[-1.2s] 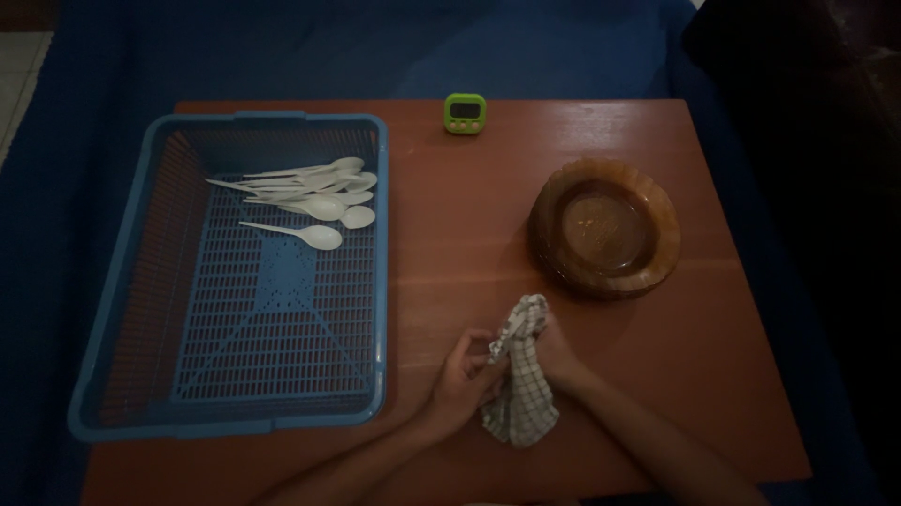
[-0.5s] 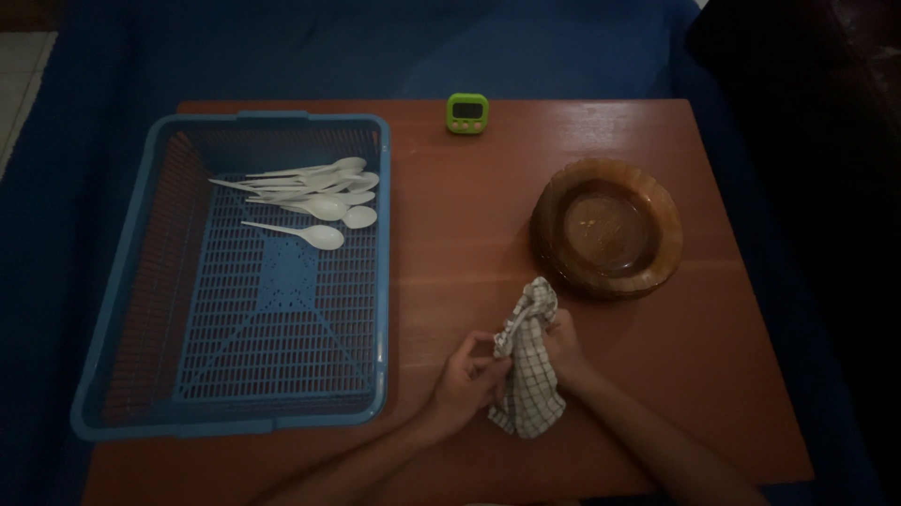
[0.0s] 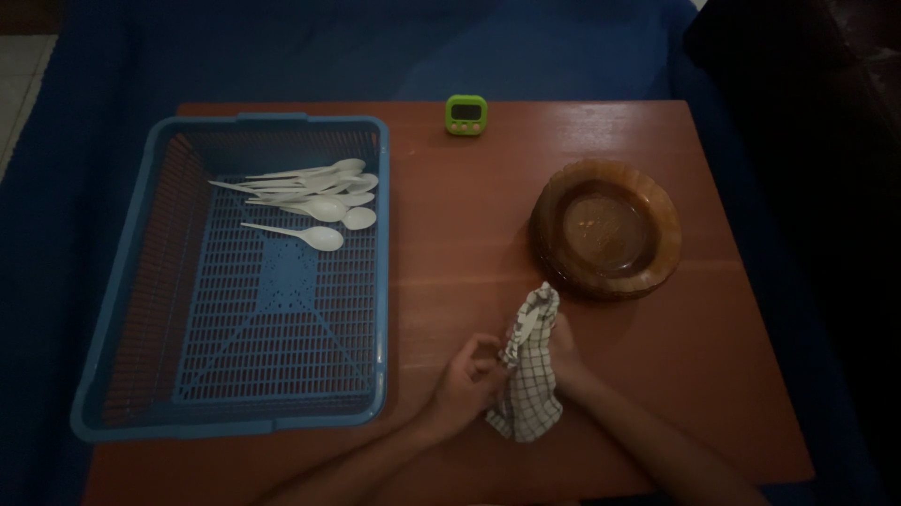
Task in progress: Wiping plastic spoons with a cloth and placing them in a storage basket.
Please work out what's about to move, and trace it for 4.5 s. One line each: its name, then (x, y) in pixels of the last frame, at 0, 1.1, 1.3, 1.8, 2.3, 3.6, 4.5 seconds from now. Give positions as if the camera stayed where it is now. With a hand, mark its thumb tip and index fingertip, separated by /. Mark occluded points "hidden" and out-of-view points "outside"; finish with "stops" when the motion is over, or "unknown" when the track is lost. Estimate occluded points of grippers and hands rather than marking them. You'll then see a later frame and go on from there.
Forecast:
white checkered cloth: (529, 367) (528, 359) (546, 337) (541, 326) (527, 340) (520, 337) (518, 339)
left hand: (503, 374)/(502, 349) (500, 362)/(502, 356) stops
right hand: (515, 332)/(513, 332) (523, 323)/(520, 312) (516, 327)/(514, 313) (546, 299)/(541, 292) (529, 321)/(529, 308) (515, 322)/(511, 318) (512, 324)/(510, 319)

